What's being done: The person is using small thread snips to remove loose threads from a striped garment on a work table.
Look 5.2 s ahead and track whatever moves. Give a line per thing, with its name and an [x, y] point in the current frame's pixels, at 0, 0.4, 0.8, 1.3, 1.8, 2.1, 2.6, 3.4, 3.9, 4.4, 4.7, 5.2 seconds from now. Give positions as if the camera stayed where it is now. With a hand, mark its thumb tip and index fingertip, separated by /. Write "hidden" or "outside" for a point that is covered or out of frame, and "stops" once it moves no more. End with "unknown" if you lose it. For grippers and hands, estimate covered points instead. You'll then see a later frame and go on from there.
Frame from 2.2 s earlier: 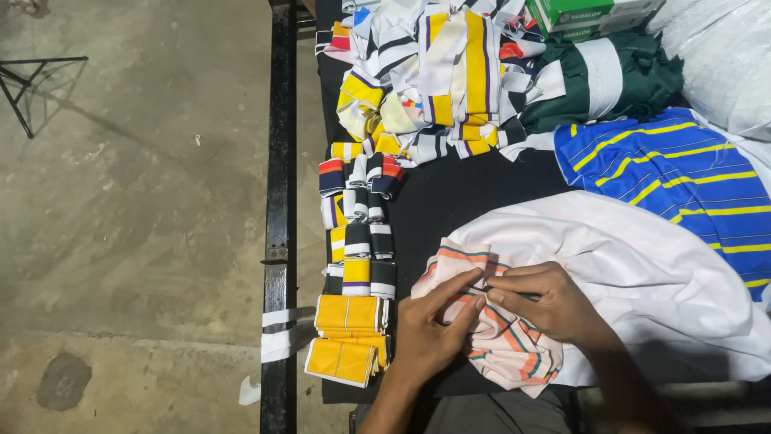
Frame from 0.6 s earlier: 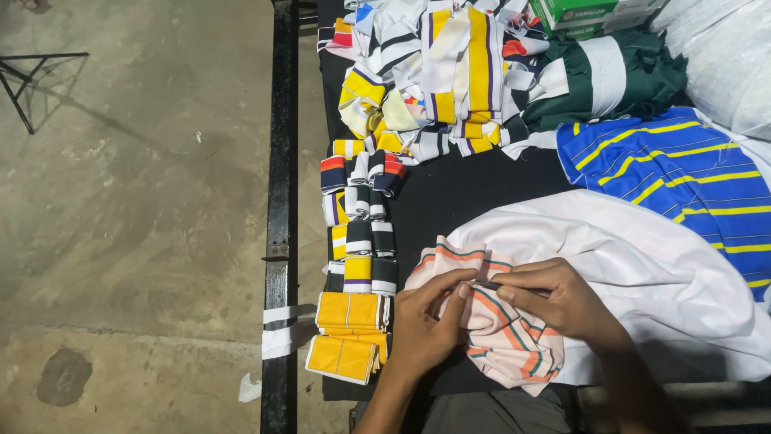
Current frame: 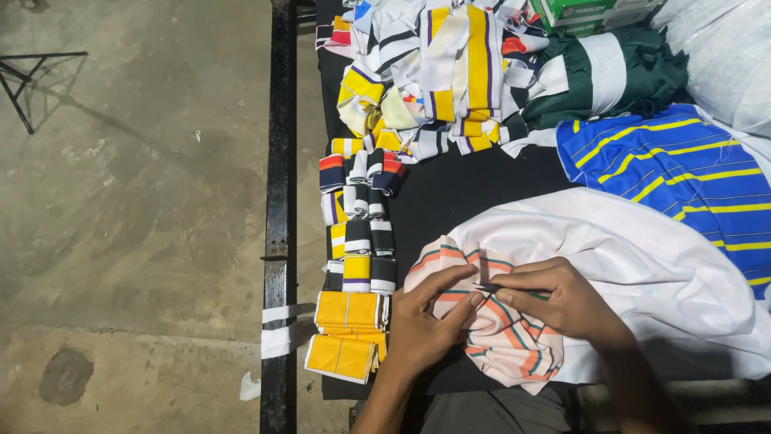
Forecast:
left hand: [478, 294]/[474, 270] [487, 299]/[482, 274] [485, 298]/[480, 271] [488, 300]/[484, 273] [489, 302]/[485, 273] [485, 300]/[483, 273] [480, 296]/[483, 281] [484, 300]/[484, 277] [490, 306]/[488, 279] stops
right hand: [501, 296]/[486, 283] [498, 299]/[484, 285] [498, 297]/[483, 284] [495, 298]/[482, 286] [492, 300]/[485, 294] [498, 298]/[484, 285] [499, 300]/[482, 285] [498, 299]/[483, 284] [495, 299]/[494, 308] [492, 299]/[510, 314] [492, 300]/[505, 314] [498, 300]/[483, 288]

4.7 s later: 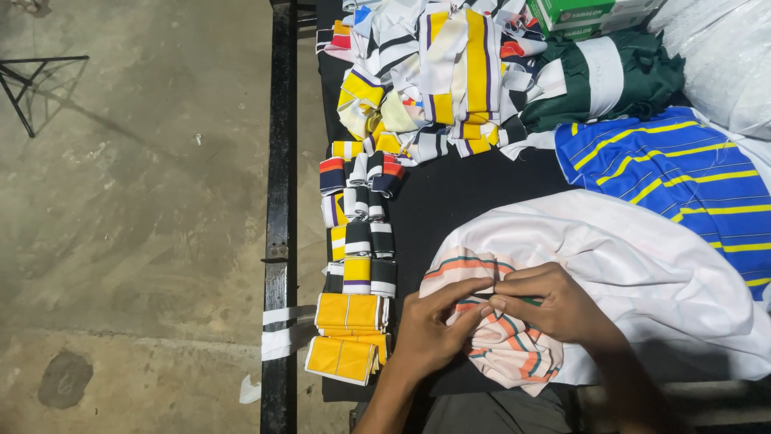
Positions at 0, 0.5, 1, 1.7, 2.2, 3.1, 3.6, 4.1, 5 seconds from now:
peach striped fabric strip: [463, 265] [462, 263] [457, 266] [458, 266] [456, 263] [453, 273] stops
left hand: [488, 307]/[488, 280] [486, 307]/[488, 277] [480, 301]/[483, 291] [484, 303]/[484, 287] [484, 300]/[484, 285] [465, 304]/[470, 289] [442, 303]/[472, 288] [456, 304]/[472, 282] [470, 309]/[479, 280]
right hand: [491, 301]/[504, 315] [498, 301]/[483, 289] [501, 303]/[484, 293] [497, 304]/[481, 293] [496, 299]/[482, 294] [499, 308]/[484, 293] [497, 312]/[479, 294] [498, 312]/[482, 294] [495, 308]/[483, 301]

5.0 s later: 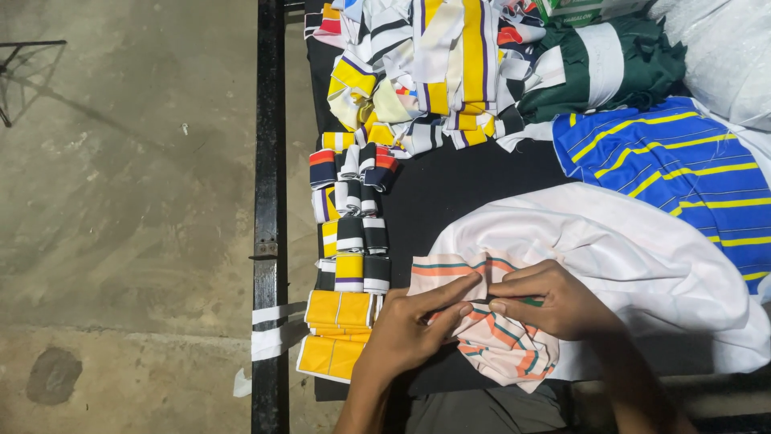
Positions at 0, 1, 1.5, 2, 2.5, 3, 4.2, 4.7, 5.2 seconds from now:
left hand: [466, 309]/[476, 279] [467, 310]/[475, 275] [469, 310]/[477, 276] [470, 310]/[481, 277] [470, 309]/[478, 276] [477, 314]/[486, 279] [474, 312]/[480, 274] [484, 319]/[492, 280] [480, 315]/[486, 274]
right hand: [492, 307]/[479, 299] [491, 309]/[478, 297] [492, 305]/[486, 307] [492, 307]/[485, 307] [494, 306]/[485, 306] [491, 310]/[492, 316] [495, 309]/[487, 307] [492, 312]/[477, 306] [494, 312]/[489, 313]

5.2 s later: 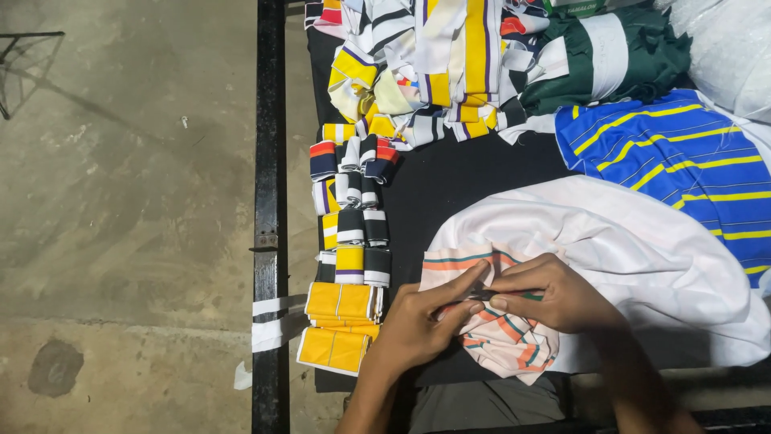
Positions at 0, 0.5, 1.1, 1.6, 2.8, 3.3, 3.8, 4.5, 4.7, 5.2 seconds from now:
red and green thread snips: [520, 294] [516, 297] [516, 295] [514, 296] [543, 266] [561, 260] [572, 243] [582, 259] stops
peach striped and white garment: [522, 334] [520, 335] [519, 336] [519, 336] [527, 327] [543, 328] [743, 283] stops
peach striped fabric strip: [459, 264] [461, 266] [458, 263] [458, 264] [462, 249] [467, 257] [465, 274] [481, 290] [490, 292] [514, 274]
left hand: [478, 307]/[484, 266] [478, 309]/[487, 267] [477, 310]/[484, 265] [478, 311]/[484, 265] [452, 282]/[450, 249] [424, 275]/[432, 256] [442, 286]/[460, 271] [414, 242]/[406, 204] [413, 245]/[396, 203] [491, 367]/[446, 206]
right hand: [492, 304]/[488, 305] [486, 304]/[471, 301] [491, 303]/[477, 295] [489, 304]/[474, 295] [524, 276]/[513, 256] [558, 245]/[552, 240] [555, 235]/[546, 221] [562, 350]/[532, 326] [577, 347]/[566, 290] [555, 324]/[526, 288]

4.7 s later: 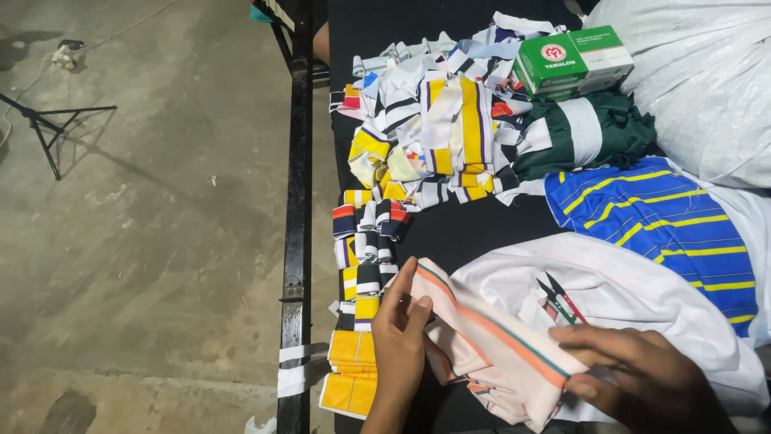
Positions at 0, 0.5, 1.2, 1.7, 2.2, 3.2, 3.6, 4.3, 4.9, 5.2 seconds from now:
peach striped fabric strip: [494, 338] [505, 320] [554, 277] [501, 316] [490, 290] [477, 322] [502, 359] [497, 73] [464, 110] [464, 110]
left hand: [427, 296]/[411, 260] [489, 391]/[452, 265] [519, 386]/[527, 388] [508, 340]/[527, 287] [488, 320]/[491, 239] [439, 271]/[463, 278] [442, 288]/[427, 335] [507, 362]/[503, 343] [509, 362]/[503, 344] [512, 344]/[510, 328]
right hand: [572, 388]/[559, 336] [538, 359]/[513, 330] [562, 271]/[578, 189] [555, 321]/[518, 336] [510, 359]/[503, 346] [499, 390]/[505, 386] [555, 412]/[544, 407] [510, 81]/[506, 62] [501, 240]/[472, 238] [542, 287]/[488, 285]

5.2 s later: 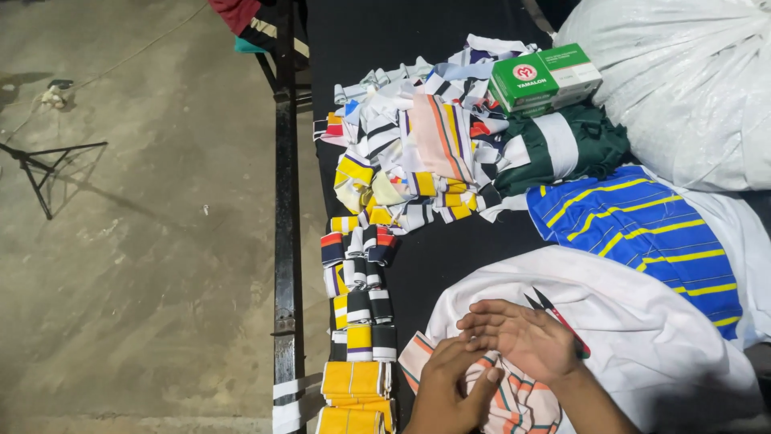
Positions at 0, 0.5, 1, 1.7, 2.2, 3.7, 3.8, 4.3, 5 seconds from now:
red and green thread snips: [559, 319] [559, 319] [559, 319] [559, 319] [559, 319] [547, 308] [547, 306] [557, 311] hidden
peach striped and white garment: [536, 392] [536, 392] [536, 392] [536, 392] [536, 392] [527, 359] [531, 364] [517, 356] [507, 347]
left hand: [499, 370]/[498, 352] [482, 352]/[489, 363] [518, 390]/[502, 368] [473, 357]/[481, 321] [484, 354]/[480, 318] [546, 401]/[526, 370] [543, 411]/[525, 363] [472, 342]/[476, 345] [368, 308]/[364, 306]
right hand: [525, 309]/[473, 310] [627, 343]/[509, 327] [588, 383]/[463, 364] [492, 337]/[487, 341] [486, 328]/[481, 331] [534, 315]/[538, 292] [532, 308]/[539, 287] [557, 290]/[542, 293] [525, 364]/[522, 341]

